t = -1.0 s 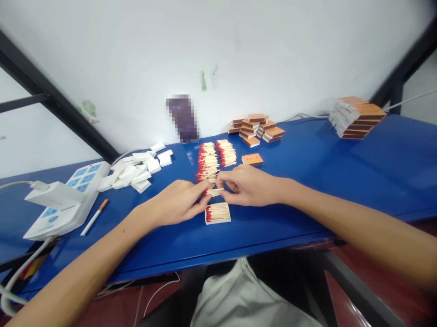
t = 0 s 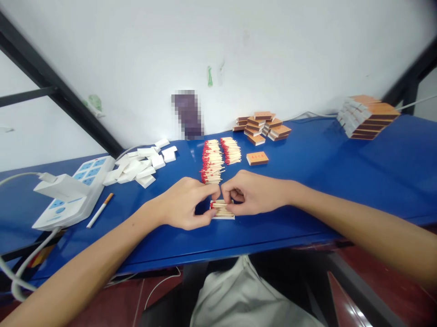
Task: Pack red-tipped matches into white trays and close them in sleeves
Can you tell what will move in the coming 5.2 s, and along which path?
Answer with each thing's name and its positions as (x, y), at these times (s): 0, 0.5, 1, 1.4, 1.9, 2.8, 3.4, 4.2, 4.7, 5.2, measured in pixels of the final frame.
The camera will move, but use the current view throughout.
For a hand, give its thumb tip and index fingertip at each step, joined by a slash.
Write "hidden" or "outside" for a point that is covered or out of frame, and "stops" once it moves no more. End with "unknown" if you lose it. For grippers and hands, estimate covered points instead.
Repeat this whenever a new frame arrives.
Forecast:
left hand: (213, 212)/(212, 205) (213, 215)/(214, 207) (216, 205)/(208, 209) (212, 211)/(206, 211) (212, 212)/(205, 209) (218, 223)/(206, 209) (221, 222)/(206, 209) stops
right hand: (233, 209)/(234, 210) (232, 207)/(234, 206) (229, 205)/(226, 202) (230, 206)/(227, 203) (229, 209)/(228, 207) (228, 205)/(231, 206) (230, 202)/(233, 205) (228, 202)/(232, 205) (229, 204)/(232, 205) (233, 172)/(240, 180)

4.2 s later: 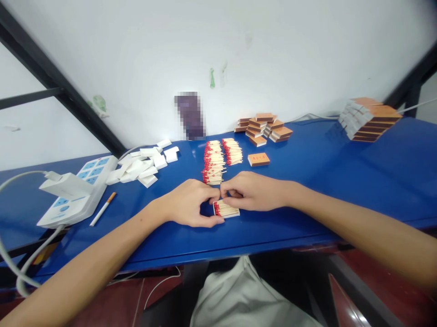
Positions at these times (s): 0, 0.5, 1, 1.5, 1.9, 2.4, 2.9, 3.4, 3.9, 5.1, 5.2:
white tray filled with matches: (227, 209) (226, 209) (226, 206) (226, 204) (224, 201) (225, 204) (226, 203) (230, 200) hidden hidden hidden
orange matchbox sleeve: (259, 159) (259, 159) (258, 162) (257, 164) (249, 195) (243, 193) (233, 198) (231, 199) (289, 144) (371, 143) (371, 143)
left hand: (223, 221)/(208, 209) (223, 222)/(209, 209) (224, 220)/(209, 209) (223, 219)/(205, 208) (224, 215)/(204, 205) (224, 219)/(207, 207) (223, 215)/(213, 207) (222, 208)/(213, 204) (191, 163)/(191, 166) (184, 163)/(187, 155) (183, 164)/(190, 158)
right hand: (229, 202)/(234, 205) (231, 204)/(233, 205) (234, 173)/(242, 181) (257, 173)/(258, 166) (253, 209)/(248, 194) (250, 203)/(235, 195) (239, 210)/(225, 199) (238, 210)/(227, 201) (288, 155)/(278, 139) (300, 133)/(297, 126) (285, 129)/(291, 123)

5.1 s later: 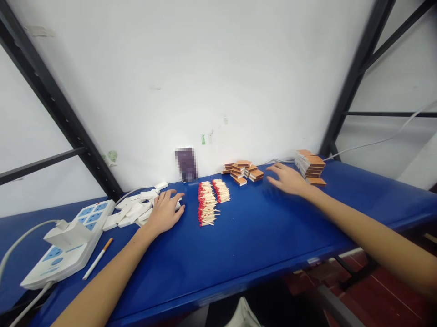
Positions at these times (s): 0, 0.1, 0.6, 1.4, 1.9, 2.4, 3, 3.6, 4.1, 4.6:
empty white tray: hidden hidden hidden (206, 220) (223, 247) stops
orange matchbox sleeve: hidden hidden (258, 175) (250, 193) stops
left hand: (183, 204)/(185, 196) (182, 204)/(187, 198) (181, 206)/(187, 196) (212, 223)/(220, 206) (219, 256)/(229, 227) (207, 225)/(197, 224) (209, 224)/(207, 211) (208, 223)/(207, 219) (208, 223)/(207, 220) (207, 223)/(209, 223)
right hand: (269, 176)/(267, 170) (259, 173)/(262, 168) (253, 176)/(258, 170) (237, 188)/(239, 186) (222, 217)/(220, 212) (220, 217)/(221, 213) (220, 216)/(222, 217) (221, 220)/(223, 220) (225, 220)/(226, 220) (225, 221)/(226, 222)

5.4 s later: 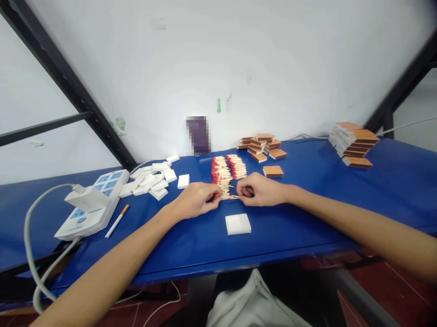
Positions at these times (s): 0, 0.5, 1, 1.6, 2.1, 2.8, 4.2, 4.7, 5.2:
left hand: (216, 199)/(218, 200) (215, 203)/(217, 201) (209, 194)/(209, 196) (211, 197)/(210, 197) (209, 196)/(209, 197) (210, 194)/(208, 196) (211, 190)/(210, 192) (215, 188)/(222, 175) (215, 189)/(223, 177)
right hand: (245, 200)/(246, 202) (243, 205)/(243, 206) (234, 206)/(235, 205) (235, 189)/(233, 186) (235, 187)/(234, 188) (236, 181)/(234, 178) (234, 179)/(232, 180) stops

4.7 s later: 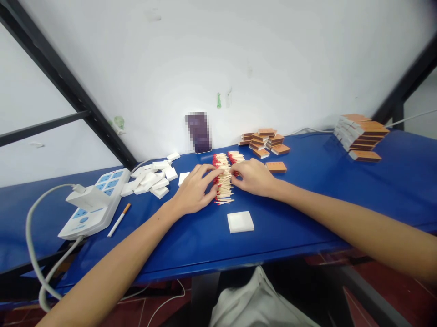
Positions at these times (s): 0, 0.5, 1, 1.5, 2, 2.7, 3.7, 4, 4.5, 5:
left hand: (216, 186)/(224, 172) (216, 186)/(224, 174) (216, 186)/(225, 177) (216, 186)/(224, 177) (211, 184)/(209, 190) (215, 195)/(210, 197) (219, 190)/(223, 186) (217, 187)/(220, 186) (217, 188)/(220, 187) (218, 196)/(221, 193)
right hand: (233, 176)/(232, 176) (234, 176)/(232, 176) (234, 177)/(230, 176) (236, 177)/(229, 174) (236, 181)/(232, 180) (231, 191)/(228, 190) (229, 191)/(226, 193) (229, 191)/(225, 193) (230, 195)/(226, 197) (233, 188)/(228, 189)

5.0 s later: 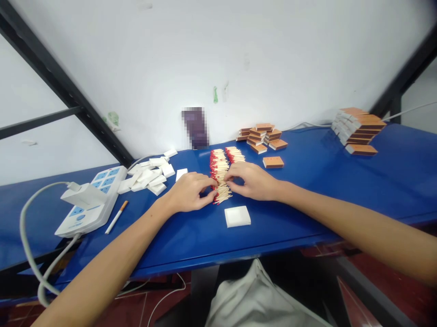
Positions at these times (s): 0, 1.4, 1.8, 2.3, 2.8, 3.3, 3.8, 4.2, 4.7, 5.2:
right hand: (230, 183)/(225, 185) (236, 180)/(233, 179) (232, 180)/(233, 182) (236, 182)/(238, 184) (229, 181)/(235, 185) (231, 181)/(232, 184) (231, 184)/(224, 183) (231, 185)/(225, 186) (229, 189)/(224, 191) (229, 193)/(228, 194)

